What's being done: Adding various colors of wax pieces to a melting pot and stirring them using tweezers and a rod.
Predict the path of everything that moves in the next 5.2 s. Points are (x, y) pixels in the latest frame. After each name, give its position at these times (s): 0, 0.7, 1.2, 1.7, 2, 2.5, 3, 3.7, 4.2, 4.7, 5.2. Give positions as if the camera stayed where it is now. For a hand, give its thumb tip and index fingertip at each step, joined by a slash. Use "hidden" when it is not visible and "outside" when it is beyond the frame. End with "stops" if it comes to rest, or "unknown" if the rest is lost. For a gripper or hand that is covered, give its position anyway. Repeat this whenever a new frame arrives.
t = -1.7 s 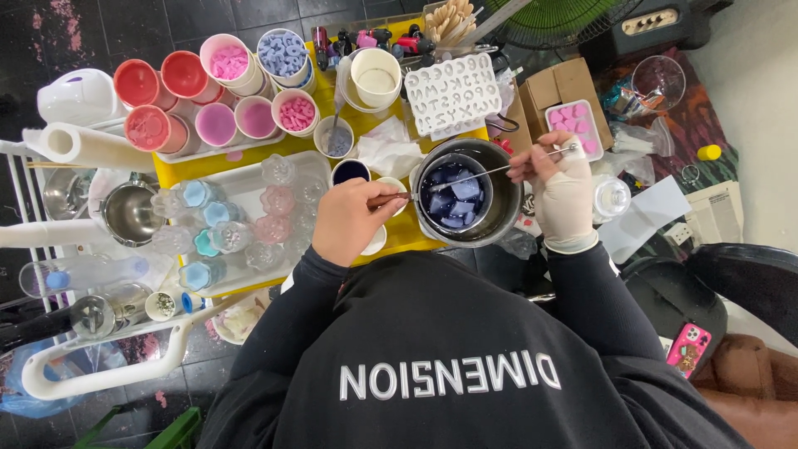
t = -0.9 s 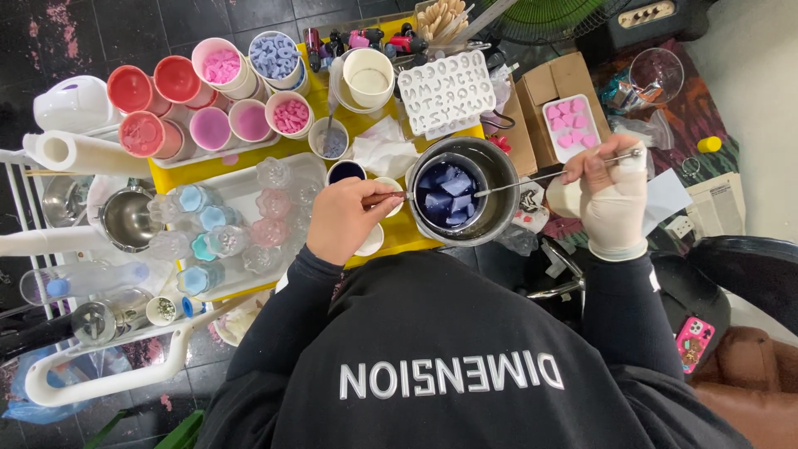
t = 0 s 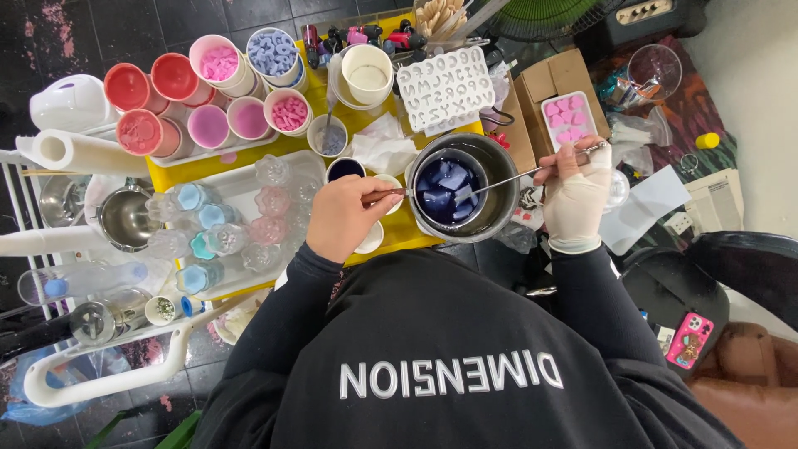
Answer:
thin metal stirring rod: (530, 171) (595, 156) (525, 187) (460, 221) (472, 181) (451, 213) (461, 220) (465, 218) (473, 201) (480, 185) (493, 183)
left hand: (397, 199)/(393, 188) (398, 198)/(392, 187) (397, 196)/(392, 187) (397, 196)/(391, 187) (395, 196)/(391, 188) (397, 196)/(390, 188) (398, 196)/(393, 188) (396, 204)/(393, 194) (397, 196)/(391, 190) (384, 181)/(381, 186) (380, 182)/(378, 180)
right hand: (570, 147)/(576, 145) (647, 134)/(661, 142) (538, 185)/(535, 184) (459, 217)/(456, 218) (467, 183)/(470, 182) (448, 211)/(447, 211) (457, 221)/(449, 218) (464, 221)/(454, 216) (472, 204)/(463, 205) (489, 196)/(480, 195) (503, 188)/(493, 184)

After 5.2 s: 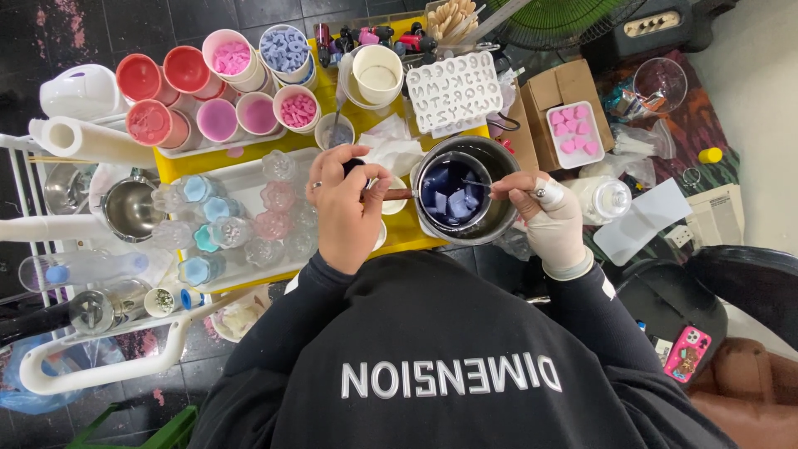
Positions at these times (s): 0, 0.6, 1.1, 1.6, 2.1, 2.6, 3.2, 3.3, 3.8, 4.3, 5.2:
thin metal stirring rod: (499, 187) (502, 192) (501, 190) (502, 192) (500, 191) (496, 210) (486, 211) (487, 210) (497, 204) (475, 221) (490, 204)
left hand: (386, 182)/(385, 180) (430, 201)/(433, 192) (430, 230)/(425, 209) (428, 229)/(421, 209) (423, 226)/(414, 195) (343, 199)/(382, 194) (389, 162)/(390, 139) (391, 157)/(393, 143) (392, 147)/(382, 147) (384, 149)/(389, 148) (396, 211)/(396, 177)
right hand: (508, 193)/(499, 189) (513, 196)/(503, 194) (514, 195)/(503, 192) (515, 197)/(505, 194) (511, 197)/(501, 194) (499, 215)/(489, 210) (493, 217)/(484, 212) (494, 217)/(485, 211) (504, 211)/(497, 207) (476, 229)/(466, 223) (488, 210)/(479, 200)

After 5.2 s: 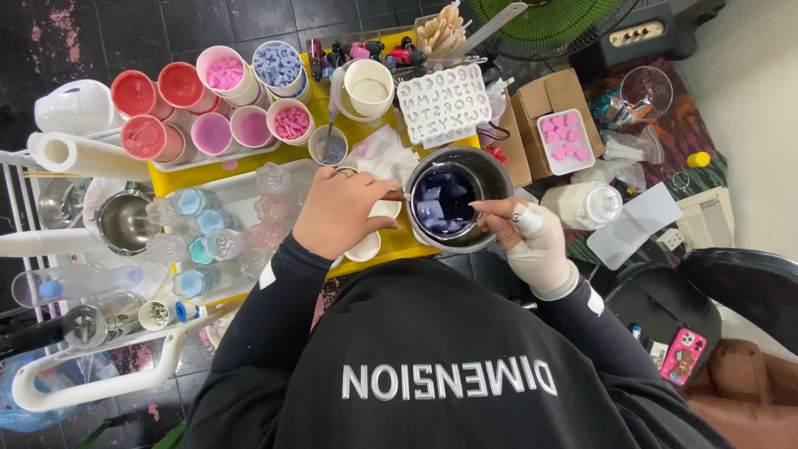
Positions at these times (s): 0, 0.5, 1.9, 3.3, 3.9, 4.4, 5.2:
thin metal stirring rod: (487, 213) (470, 207) (474, 200) (509, 209) (472, 225) (491, 205) (473, 216)
left hand: (394, 221)/(394, 187) (392, 212)/(391, 206) (394, 215)/(389, 212) stops
right hand: (486, 219)/(477, 209) (475, 214)/(462, 204) (486, 208)/(470, 203) (525, 214)/(517, 212) (475, 231)/(467, 231) (499, 208)/(492, 207) (471, 212)/(463, 213)

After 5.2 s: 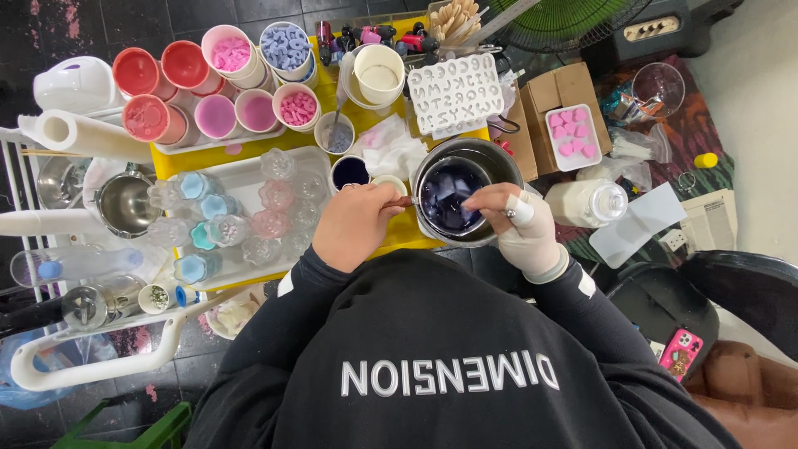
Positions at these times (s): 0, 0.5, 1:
thin metal stirring rod: (481, 210) (483, 218) (495, 191)
right hand: (480, 205)/(471, 206) (485, 224)/(475, 216) (493, 197)/(487, 185)

